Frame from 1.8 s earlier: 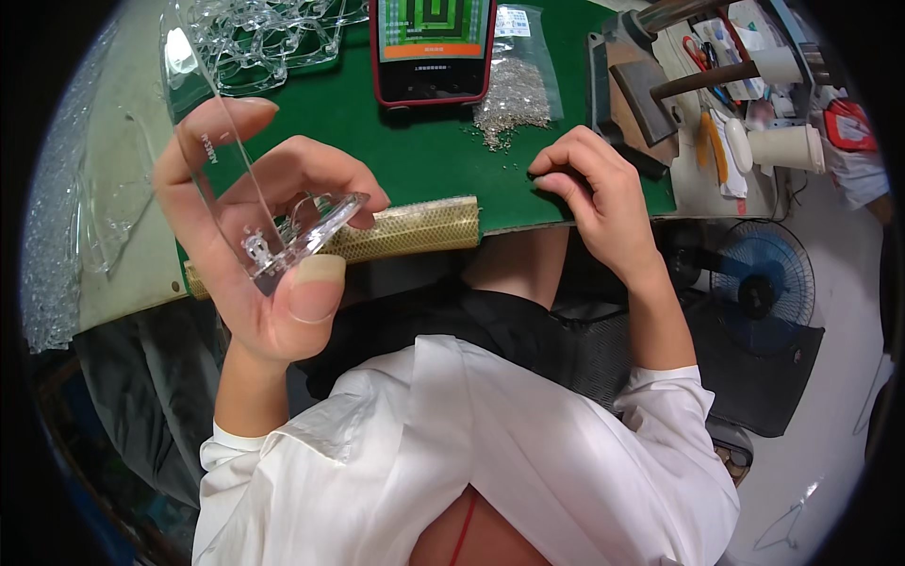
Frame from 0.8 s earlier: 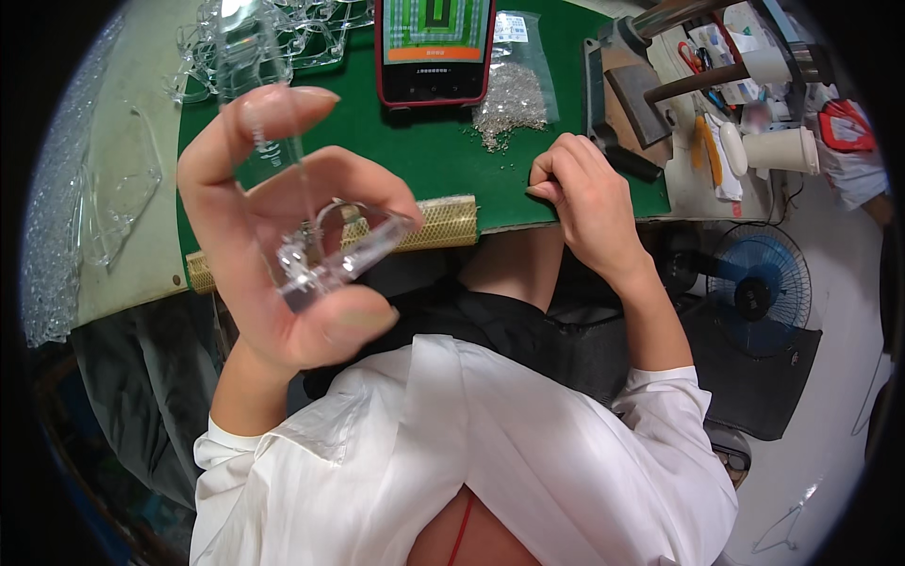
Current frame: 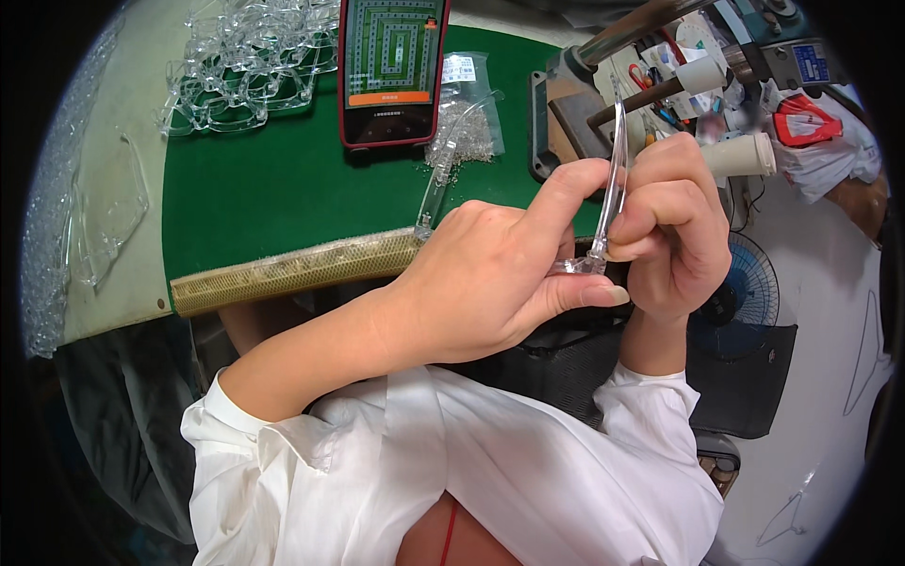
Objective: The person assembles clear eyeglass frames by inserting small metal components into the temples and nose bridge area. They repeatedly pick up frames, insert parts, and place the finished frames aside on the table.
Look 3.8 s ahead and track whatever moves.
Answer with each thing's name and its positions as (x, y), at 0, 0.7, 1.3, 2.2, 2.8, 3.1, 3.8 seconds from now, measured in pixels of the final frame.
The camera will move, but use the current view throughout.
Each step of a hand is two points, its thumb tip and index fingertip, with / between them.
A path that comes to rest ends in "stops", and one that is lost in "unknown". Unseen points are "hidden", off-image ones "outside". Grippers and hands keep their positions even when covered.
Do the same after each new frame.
clear eyeglass frame: (580, 260) (582, 259) (581, 251) (659, 130) (682, 89) (691, 103) (104, 345)
left hand: (615, 300)/(593, 168) (617, 301)/(592, 172) (618, 292)/(594, 160) (620, 152)/(605, 140) (661, 120)/(640, 115) (674, 120)/(653, 116) (78, 353)/(97, 332)
right hand: (603, 246)/(616, 214) (596, 231)/(615, 207) (593, 240)/(618, 213) (692, 124)/(673, 107) unknown

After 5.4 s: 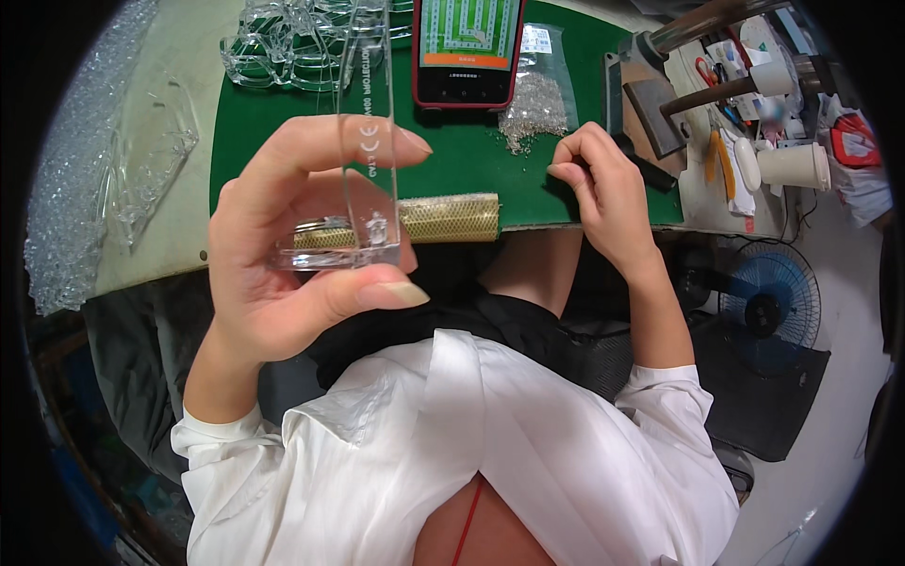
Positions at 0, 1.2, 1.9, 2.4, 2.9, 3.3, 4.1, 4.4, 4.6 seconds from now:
clear eyeglass frame: (346, 248) (635, 256) (630, 243) (633, 242) (639, 242) (653, 244) (659, 241) (687, 173) (723, 135)
left hand: (401, 287)/(377, 113) (644, 292)/(663, 175) (645, 289)/(655, 175) (647, 278)/(657, 166) (651, 281)/(663, 167) (671, 300)/(682, 175) (669, 279)/(688, 161) (687, 195)/(708, 98) (721, 156)/(728, 106)
right hand: (551, 171)/(564, 167) (677, 260)/(690, 219) (664, 241)/(678, 210) (664, 234)/(681, 203) (670, 233)/(690, 202) (691, 246)/(703, 213) (704, 242)/(727, 203) (740, 183)/(717, 138) (759, 153)/(750, 113)

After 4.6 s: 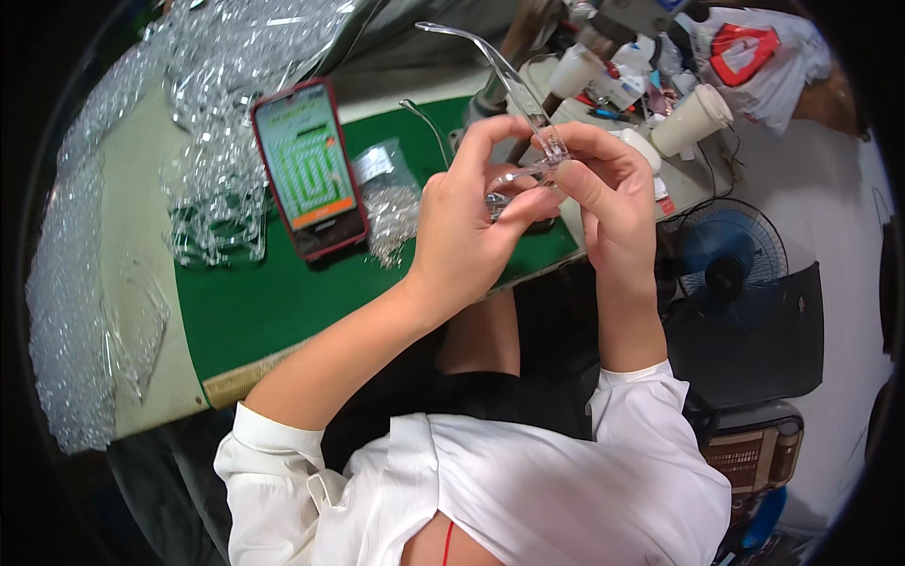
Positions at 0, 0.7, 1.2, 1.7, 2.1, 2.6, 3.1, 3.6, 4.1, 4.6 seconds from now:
clear eyeglass frame: (526, 173) (571, 92) (548, 95) (206, 375) (201, 361) (220, 357) (224, 363) (283, 381) (287, 381) (473, 319)
press lever with red knob: hidden (762, 3) (785, 19) hidden hidden hidden hidden hidden hidden hidden
left hand: (540, 189)/(527, 139) (560, 126)/(558, 120) (552, 136)/(541, 112) (145, 328)/(105, 304) (173, 369)/(171, 283) (207, 371)/(193, 256) (206, 384)/(195, 262) (278, 434)/(225, 248) (289, 454)/(244, 240) (501, 345)/(457, 225)
right hand: (558, 170)/(543, 133) (803, 71)/(786, 31) unknown

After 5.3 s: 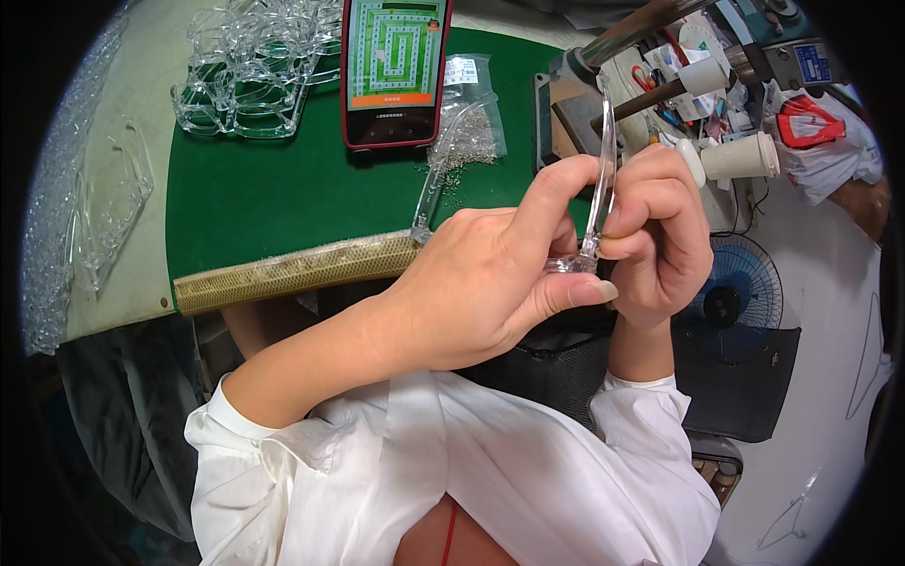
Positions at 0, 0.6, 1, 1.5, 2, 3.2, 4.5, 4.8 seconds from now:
clear eyeglass frame: (575, 260) (580, 256) (584, 258) (592, 261) (597, 259) (686, 109) (102, 378) (107, 232)
left hand: (605, 298)/(583, 165) (617, 287)/(589, 171) (619, 291)/(592, 167) (629, 296)/(603, 172) (630, 301)/(600, 163) (660, 132)/(636, 124) (91, 373)/(107, 354) (109, 245)/(135, 241)
right hand: (594, 247)/(608, 213) (599, 249)/(612, 216) (596, 263)/(617, 220) (608, 266)/(629, 227) (603, 258)/(626, 224) (710, 100)/(704, 94) (636, 175)/(648, 155) (598, 176)/(608, 166)

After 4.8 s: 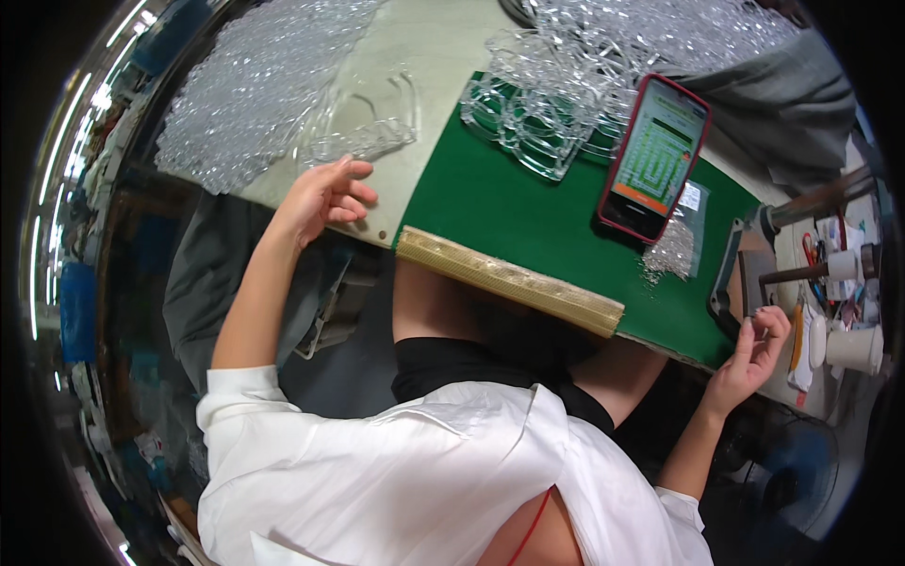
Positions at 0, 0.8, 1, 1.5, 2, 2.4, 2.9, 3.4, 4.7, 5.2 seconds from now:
clear eyeglass frame: hidden (423, 188) (493, 237) (552, 291) (671, 373) (692, 379) (692, 373) (694, 373) (702, 375) (702, 366)
left hand: (349, 158)/(370, 171) (442, 35)/(495, 56) (461, 181)/(532, 155) (572, 349)/(592, 217) (659, 398)/(706, 295) (685, 392)/(734, 310) (687, 395)/(726, 311) (688, 392)/(730, 306) (698, 397)/(733, 312) (698, 392)/(736, 304)
right hand: (748, 322)/(758, 317) (659, 308)/(666, 300) (654, 304)/(664, 299) (652, 300)/(660, 296) (724, 338)/(726, 338) (715, 370)/(732, 359) (715, 365)/(731, 355) (715, 363)/(734, 352) (720, 377)/(737, 361) (718, 414)/(747, 350)

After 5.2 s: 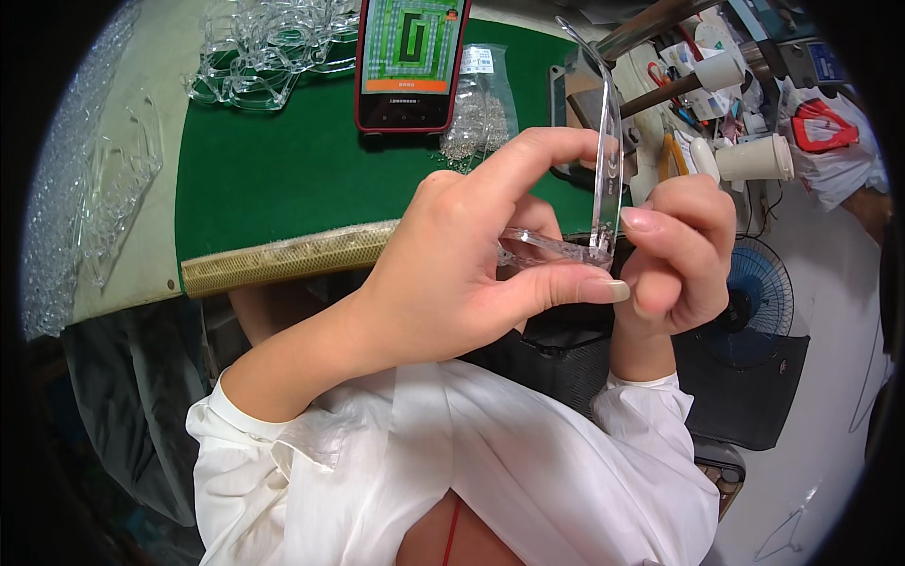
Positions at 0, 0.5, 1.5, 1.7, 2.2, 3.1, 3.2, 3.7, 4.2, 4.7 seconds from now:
clear eyeglass frame: (568, 252) (571, 247) (695, 93) (698, 91) (704, 85) (180, 266) (196, 251) (243, 215) (496, 273) (576, 259)
left hand: (579, 286)/(583, 153) (588, 287)/(585, 153) (670, 120)/(673, 111) (678, 117)/(680, 110) (688, 112)/(688, 103) (104, 185)/(113, 129) (105, 212)/(154, 118) (220, 236)/(237, 76) (544, 342)/(501, 114) (605, 293)/(584, 156)
right hand: (622, 312)/(626, 208) (621, 346)/(616, 200) (718, 98)/(709, 96) (722, 97)/(718, 97) (871, 244)/(880, 221) (518, 206)/(495, 191) (510, 200)/(497, 186) (485, 201)/(496, 196) (567, 179)/(572, 182) (581, 244)/(609, 210)

